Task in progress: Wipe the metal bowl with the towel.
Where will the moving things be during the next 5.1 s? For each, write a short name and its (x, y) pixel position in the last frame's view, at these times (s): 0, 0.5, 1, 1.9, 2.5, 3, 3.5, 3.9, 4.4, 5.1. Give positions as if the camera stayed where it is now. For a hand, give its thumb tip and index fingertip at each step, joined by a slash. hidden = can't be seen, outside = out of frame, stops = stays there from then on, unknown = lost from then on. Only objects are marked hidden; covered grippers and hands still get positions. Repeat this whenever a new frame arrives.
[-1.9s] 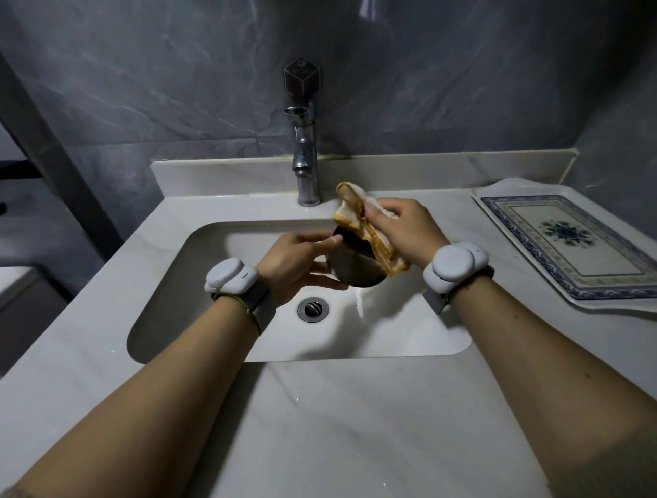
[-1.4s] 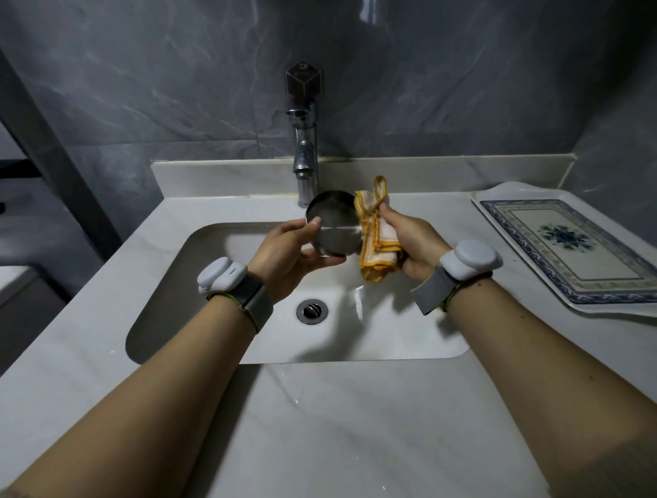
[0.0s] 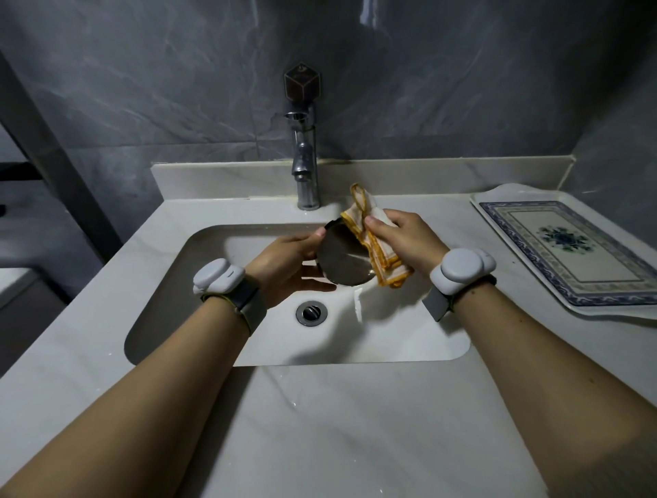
round metal bowl: (346, 254) (353, 275) (344, 239) (347, 247) (350, 254) (343, 230) (355, 249) (354, 239) (334, 229) (346, 238)
white towel with orange trim: (377, 238) (374, 245) (381, 237) (376, 233) (379, 239) (383, 236) (387, 236) (388, 229) (374, 241) (379, 230)
left hand: (325, 234)/(340, 246) (333, 245)/(348, 253) (316, 226)/(333, 234) (322, 230)/(338, 235) (333, 232)/(345, 247) (319, 223)/(335, 225) (331, 236)/(347, 241) (330, 232)/(344, 234) (312, 224)/(327, 228) (324, 231)/(337, 233)
right hand: (366, 215)/(368, 232) (357, 223)/(359, 239) (370, 208)/(369, 236) (367, 208)/(370, 232) (365, 220)/(371, 237) (377, 204)/(366, 220) (374, 207)/(365, 215) (380, 197)/(368, 209) (365, 213)/(369, 245) (376, 203)/(380, 233)

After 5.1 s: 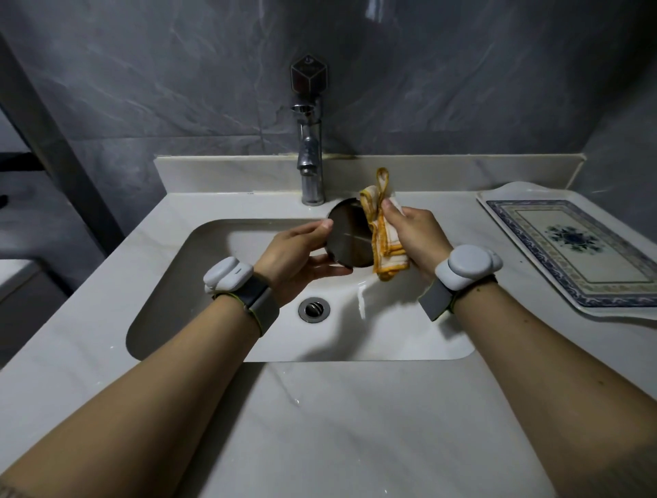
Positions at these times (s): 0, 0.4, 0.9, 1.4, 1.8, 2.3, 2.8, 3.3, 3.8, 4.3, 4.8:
round metal bowl: (352, 234) (341, 224) (317, 231) (325, 228) (332, 224) (367, 240) (356, 229) (331, 235) (364, 246) (358, 230) (324, 231)
white towel with orange trim: (385, 227) (383, 241) (361, 243) (362, 239) (353, 232) (380, 228) (374, 274) (369, 256) (374, 221) (374, 273) (360, 253)
left hand: (330, 227)/(343, 229) (311, 219)/(322, 219) (336, 225)/(316, 218) (338, 221)/(313, 203) (345, 223)/(321, 196) (370, 257)/(363, 198) (365, 253)/(349, 191) (353, 247)/(333, 201) (366, 253)/(358, 208) (365, 253)/(351, 191) (346, 242)/(323, 201)
right hand: (383, 199)/(386, 230) (372, 207)/(372, 231) (349, 213)/(352, 240) (355, 208)/(345, 229) (355, 193)/(349, 189) (380, 184)/(358, 195) (354, 210)/(334, 236) (353, 206)/(356, 245) (367, 187)/(350, 200) (365, 201)/(337, 235) (345, 213)/(352, 249)

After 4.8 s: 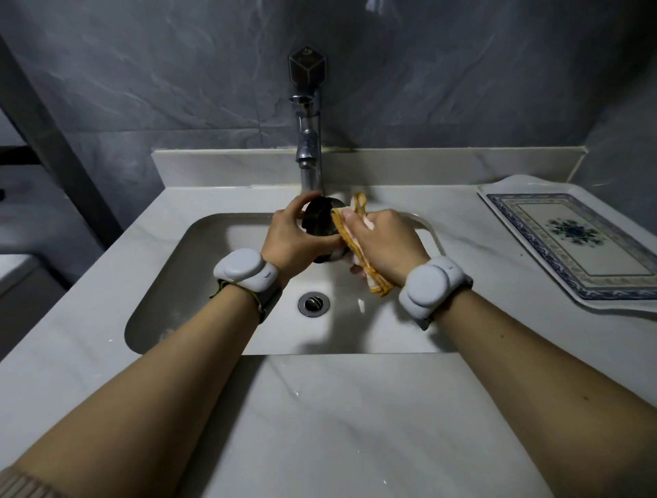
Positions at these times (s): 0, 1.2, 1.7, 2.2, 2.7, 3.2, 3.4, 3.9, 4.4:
round metal bowl: (322, 225) (353, 226) (331, 228) (360, 246) (363, 225) (335, 226) (337, 235) (361, 232) (337, 224)
white towel with orange trim: (359, 246) (378, 269) (371, 250) (375, 220) (379, 270) (373, 260) (375, 253) (383, 257) (369, 256)
left hand: (345, 236)/(322, 195) (363, 253)/(354, 190) (354, 246)/(335, 195) (367, 254)/(360, 207) (372, 252)/(359, 188) (355, 250)/(339, 197) (359, 256)/(343, 205) (372, 260)/(362, 197) (357, 252)/(340, 193)
right hand: (343, 206)/(351, 243) (358, 204)/(331, 227) (356, 202)/(360, 239) (365, 192)/(353, 213) (357, 205)/(331, 240) (360, 207)/(354, 243) (359, 203)/(370, 240) (375, 188)/(341, 215) (350, 199)/(338, 231)

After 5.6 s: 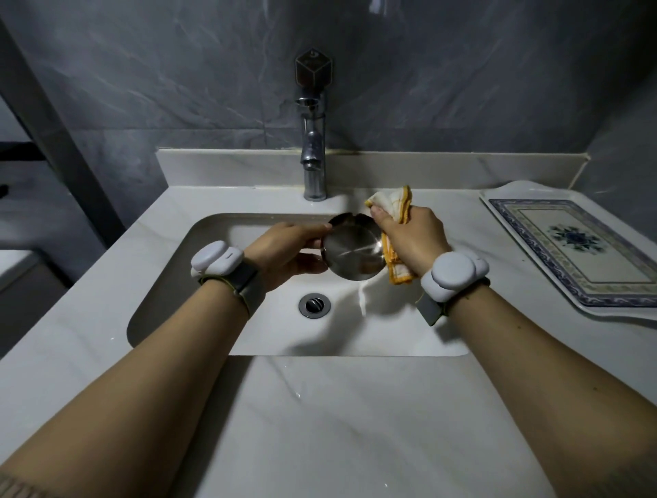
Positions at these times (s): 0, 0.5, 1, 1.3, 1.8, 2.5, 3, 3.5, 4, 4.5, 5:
round metal bowl: (353, 246) (352, 232) (362, 243) (359, 236) (354, 237) (366, 236) (355, 233) (353, 241) (366, 237) (362, 244) (355, 247)
white towel with orange trim: (394, 228) (357, 214) (353, 223) (361, 219) (362, 256) (367, 213) (366, 230) (350, 249) (366, 212) (369, 242) (358, 257)
left hand: (331, 228)/(338, 236) (332, 233)/(341, 230) (342, 251)/(338, 236) (343, 249)/(337, 231) (339, 251)/(339, 226) (351, 237)/(349, 227) (342, 237)/(330, 221) (337, 235)/(334, 225) (348, 235)/(346, 226) (344, 239)/(340, 217) (339, 241)/(343, 221)
right hand: (376, 202)/(384, 228) (354, 224)/(354, 208) (355, 224)/(351, 219) (369, 223)/(376, 219) (360, 251)/(353, 245) (372, 216)/(377, 205) (381, 221)/(374, 219) (344, 246)/(342, 239) (372, 214)/(378, 205) (379, 237)/(374, 225) (356, 248)/(348, 249)

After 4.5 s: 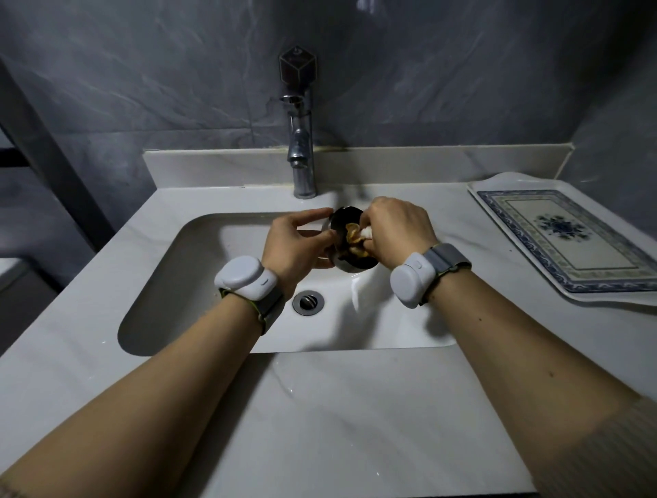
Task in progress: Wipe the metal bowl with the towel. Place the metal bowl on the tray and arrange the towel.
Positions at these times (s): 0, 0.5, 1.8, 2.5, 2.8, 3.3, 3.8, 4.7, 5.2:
round metal bowl: (352, 239) (345, 243) (345, 229) (351, 232) (354, 239) (375, 251) (396, 252) (479, 240) (566, 231)
white towel with orange trim: (359, 237) (348, 253) (353, 240) (386, 215) (401, 226) (462, 257) (446, 300) (583, 360) (583, 360)
left hand: (334, 235)/(329, 214) (329, 237)/(333, 218) (330, 227)/(330, 206) (328, 238)/(322, 211) (327, 243)/(323, 217) (344, 257)/(350, 234) (385, 261)/(366, 239) (449, 244)/(432, 223) (518, 240)/(494, 213)
right hand: (369, 232)/(364, 221) (346, 244)/(338, 245) (354, 236)/(349, 234) (380, 193)/(389, 195) (392, 201)/(401, 200) (457, 220)/(462, 215) (434, 255)/(446, 252) (576, 267)/(576, 292) (592, 229)/(586, 249)

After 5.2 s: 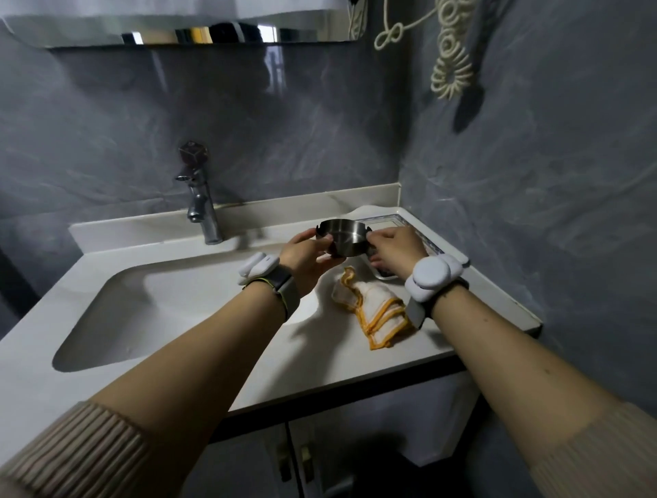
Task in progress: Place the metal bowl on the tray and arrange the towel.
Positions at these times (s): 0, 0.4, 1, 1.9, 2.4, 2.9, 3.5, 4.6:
round metal bowl: (343, 237) (377, 229) (390, 229) (395, 230) (394, 235) stops
white towel with orange trim: (372, 308) (372, 308) (372, 308) (372, 308) (372, 308) (358, 305) (329, 288) (363, 323)
left hand: (331, 247)/(324, 234) (357, 233)/(351, 229) (365, 235)/(373, 236) (357, 236)/(360, 239) (361, 273)/(341, 290) (332, 288)/(330, 279) (319, 274)/(315, 267) (324, 273)/(321, 298)
right hand: (368, 234)/(364, 246) (392, 229)/(394, 227) (406, 232)/(406, 237) (414, 232)/(411, 237) (380, 263)/(376, 263) (357, 272)/(353, 273) (339, 241)/(340, 227) (373, 288)/(376, 274)

